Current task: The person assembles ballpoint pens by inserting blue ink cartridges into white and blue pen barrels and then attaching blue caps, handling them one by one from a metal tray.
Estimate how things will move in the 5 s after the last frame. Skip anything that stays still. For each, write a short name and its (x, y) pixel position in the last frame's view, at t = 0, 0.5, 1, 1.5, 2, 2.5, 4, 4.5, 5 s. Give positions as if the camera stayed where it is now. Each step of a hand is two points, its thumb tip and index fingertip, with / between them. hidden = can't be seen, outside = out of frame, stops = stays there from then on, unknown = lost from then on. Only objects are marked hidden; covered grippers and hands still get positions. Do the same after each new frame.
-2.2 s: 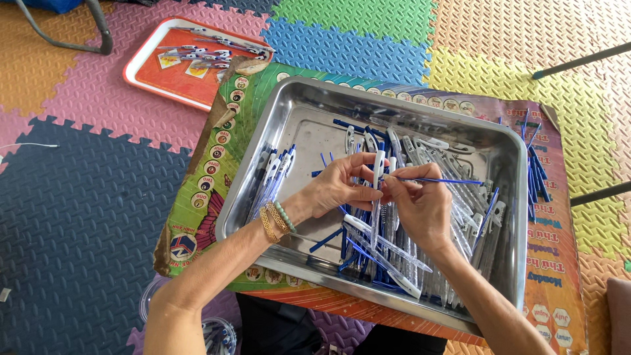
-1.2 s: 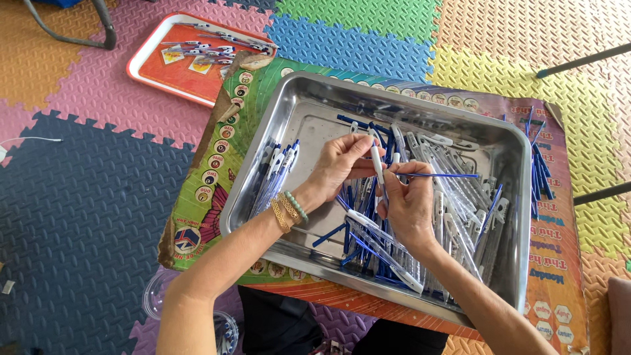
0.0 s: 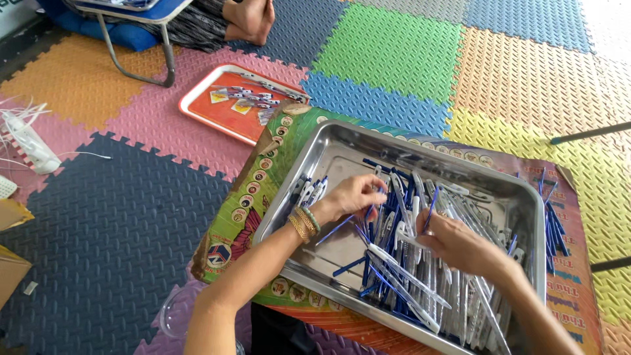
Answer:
thin blue ink refill: (431, 210) (454, 201) (463, 206) (433, 196) (449, 196) (441, 202) (462, 223) (468, 222) (462, 219)
clear pen barrel with white clip: (419, 244) (437, 239) hidden hidden hidden hidden hidden hidden hidden
left hand: (385, 199)/(384, 189) (401, 230)/(405, 227) (384, 222)/(397, 217) (384, 222)/(402, 222) (320, 202)/(323, 200) (316, 206)/(318, 202) (409, 227)/(416, 202) (408, 225)/(412, 203) (409, 230)/(409, 209)
right hand: (426, 240)/(426, 236) (442, 232)/(443, 234) (446, 226)/(447, 225) (415, 226)/(414, 218) (426, 215)/(425, 215) (418, 221)/(419, 219) (414, 215)/(423, 212) stops

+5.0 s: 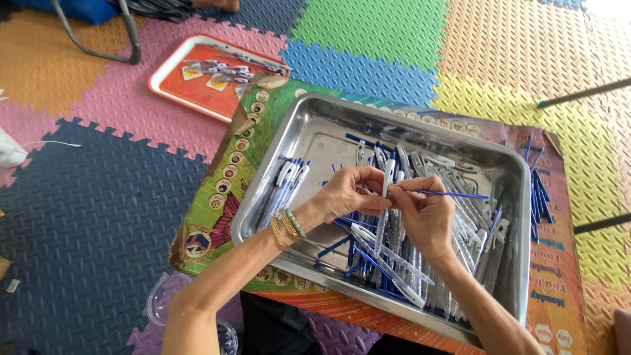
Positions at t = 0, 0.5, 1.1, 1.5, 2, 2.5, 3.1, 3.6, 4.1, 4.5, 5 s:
thin blue ink refill: (444, 193) (450, 188) (439, 190) (435, 189) (418, 187) (437, 184) (469, 190) (445, 192) (437, 184) (468, 173) (449, 183)
clear pen barrel with white clip: (385, 203) (396, 194) (384, 191) (384, 192) (410, 217) (427, 217) (454, 220) hidden hidden hidden hidden
clear pen barrel with white clip: hidden hidden hidden hidden hidden hidden hidden hidden hidden (366, 183) (393, 191)
blue pen plunger: (393, 155) (387, 148) (372, 155) (369, 155) (366, 183) hidden hidden hidden hidden hidden hidden
blue pen plunger: hidden hidden hidden hidden hidden hidden hidden hidden hidden (380, 133) (408, 145)
left hand: (390, 207)/(390, 185) (400, 197)/(397, 174) (379, 132)/(377, 140) (383, 142)/(373, 148) (387, 161)/(378, 161) (392, 211)/(395, 205) (375, 185)/(364, 189) (332, 159)/(324, 167) (301, 182)/(302, 176) (374, 166)/(380, 145) (400, 180)/(410, 161)
right hand: (396, 189)/(406, 187) (399, 180)/(409, 180) (391, 186)/(401, 186) (389, 188)/(398, 186) (413, 215)/(412, 212) (433, 208)/(442, 215) (458, 218)/(465, 217) (428, 210)/(432, 208) (399, 210)/(403, 203) (420, 186)/(422, 180) (400, 194)/(404, 189)

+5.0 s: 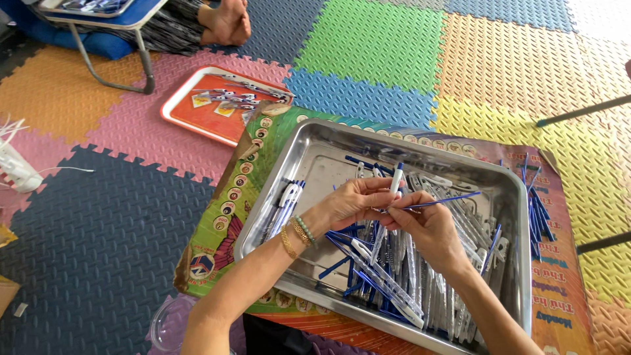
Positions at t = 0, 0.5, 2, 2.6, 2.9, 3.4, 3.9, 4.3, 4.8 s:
thin blue ink refill: (441, 201) (464, 203) (450, 206) (455, 204) (453, 207) (448, 207) (449, 204) (435, 208) (418, 205)
clear pen barrel with white clip: (387, 210) (390, 214) (395, 216) (394, 217) (394, 218) (394, 220) (399, 216) (387, 217) (386, 224)
blue pen plunger: (400, 166) (402, 170) (397, 171) (398, 170) (400, 170) (398, 172) (383, 175) (373, 177) (352, 172)
left hand: (394, 199)/(403, 181) (393, 209)/(405, 190) (400, 213)/(402, 196) (399, 210)/(404, 194) (399, 211)/(405, 193) (401, 214)/(401, 195) (399, 203)/(396, 184) (371, 164)/(378, 169) (349, 152)/(344, 166)
right hand: (394, 213)/(398, 207) (410, 201)/(419, 198) (404, 201)/(414, 200) (406, 197)/(414, 196) (404, 202)/(414, 201) (404, 203)/(412, 201) (398, 202)/(408, 199) (393, 209)/(399, 207) (382, 227)/(388, 218)

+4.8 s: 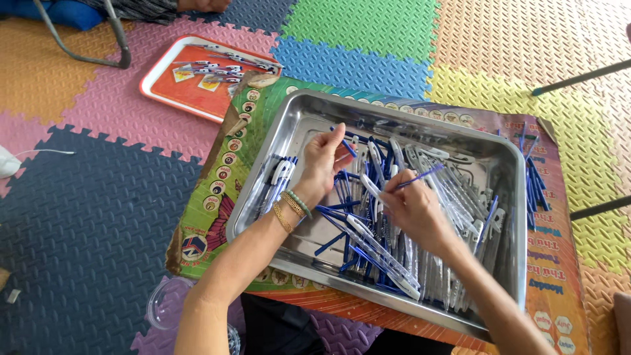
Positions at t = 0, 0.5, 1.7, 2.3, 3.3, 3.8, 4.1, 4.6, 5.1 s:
thin blue ink refill: (416, 178) (416, 164) (409, 190) (432, 184) (432, 187) (448, 184) (455, 184) (453, 192) (455, 194)
clear pen barrel with white clip: (383, 199) (418, 206) hidden hidden hidden hidden hidden hidden hidden
clear pen barrel with white clip: hidden hidden hidden hidden hidden (337, 183) (381, 199) stops
left hand: (344, 124)/(338, 140) (372, 196)/(386, 180) (371, 176)/(369, 183) (288, 180)/(294, 183) (295, 189)/(298, 170) (341, 171)/(343, 141) (385, 187)/(392, 153) (388, 190)/(400, 164) (385, 196)/(398, 164)
right hand: (379, 203)/(384, 193) (413, 198)/(411, 199) (386, 209)/(389, 198) (398, 206)/(402, 200) (397, 205)/(399, 202) (407, 193)/(407, 186) (409, 187)/(412, 183) (398, 191)/(405, 185) (400, 194)/(411, 189)

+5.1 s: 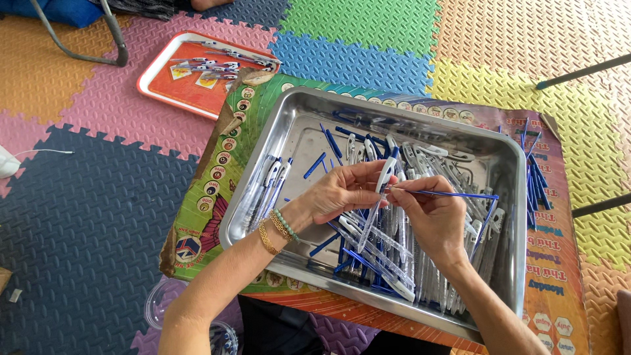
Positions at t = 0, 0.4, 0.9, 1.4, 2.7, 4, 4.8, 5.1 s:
thin blue ink refill: (451, 194) (446, 193) (445, 185) (448, 188) (450, 192) (435, 193) (444, 182) (451, 188)
clear pen barrel with white clip: (377, 203) (378, 207) (380, 206) (381, 205) (377, 203) (380, 204) (418, 209) (420, 213)
blue pen plunger: (395, 153) (396, 156) (386, 154) (389, 151) (389, 149) (360, 154) hidden hidden
left hand: (380, 196)/(393, 163) (383, 204)/(393, 165) (384, 203)/(386, 167) (384, 201)/(388, 163) (382, 200)/(387, 165) (352, 122)/(361, 132) (377, 189)/(382, 171) (383, 212)/(401, 181)
right hand: (394, 194)/(406, 189) (392, 195)/(403, 190) (391, 187)/(400, 183) (395, 186)/(405, 185) (396, 189)/(405, 186) (386, 199)/(394, 198) (420, 206)/(425, 204) (422, 216)/(428, 213)

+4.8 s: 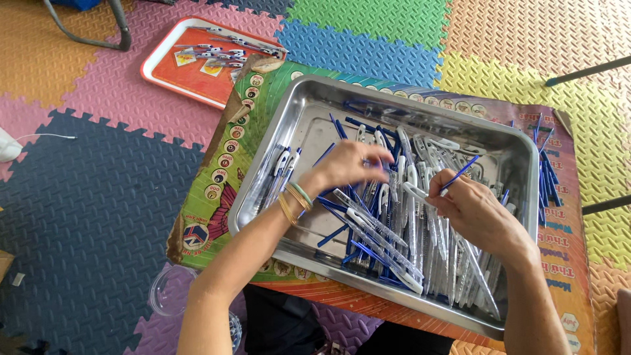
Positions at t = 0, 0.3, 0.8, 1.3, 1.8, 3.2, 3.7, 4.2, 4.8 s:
thin blue ink refill: (458, 175) (465, 181) (468, 176) (453, 187) (475, 189) (485, 194) (489, 202) (487, 202) (480, 188)
clear pen barrel with white clip: (431, 201) (432, 206) (444, 225) hidden hidden hidden hidden hidden hidden
clear pen barrel with white clip: hidden hidden hidden hidden (295, 178) (408, 206) stops
left hand: (389, 180)/(393, 163) (393, 204)/(413, 173) (375, 180)/(398, 162) (295, 167)/(296, 169) (308, 164)/(313, 140) (408, 195)/(424, 156) (411, 200)/(426, 156) (414, 203)/(428, 156) (416, 208)/(417, 159)
right hand: (432, 199)/(438, 196) (434, 208)/(440, 206) (438, 199)/(442, 197) (423, 205)/(424, 196) (424, 198)/(431, 197) (424, 191)/(440, 190) (420, 192)/(434, 195) (418, 193)/(433, 195) (420, 186)/(434, 187)

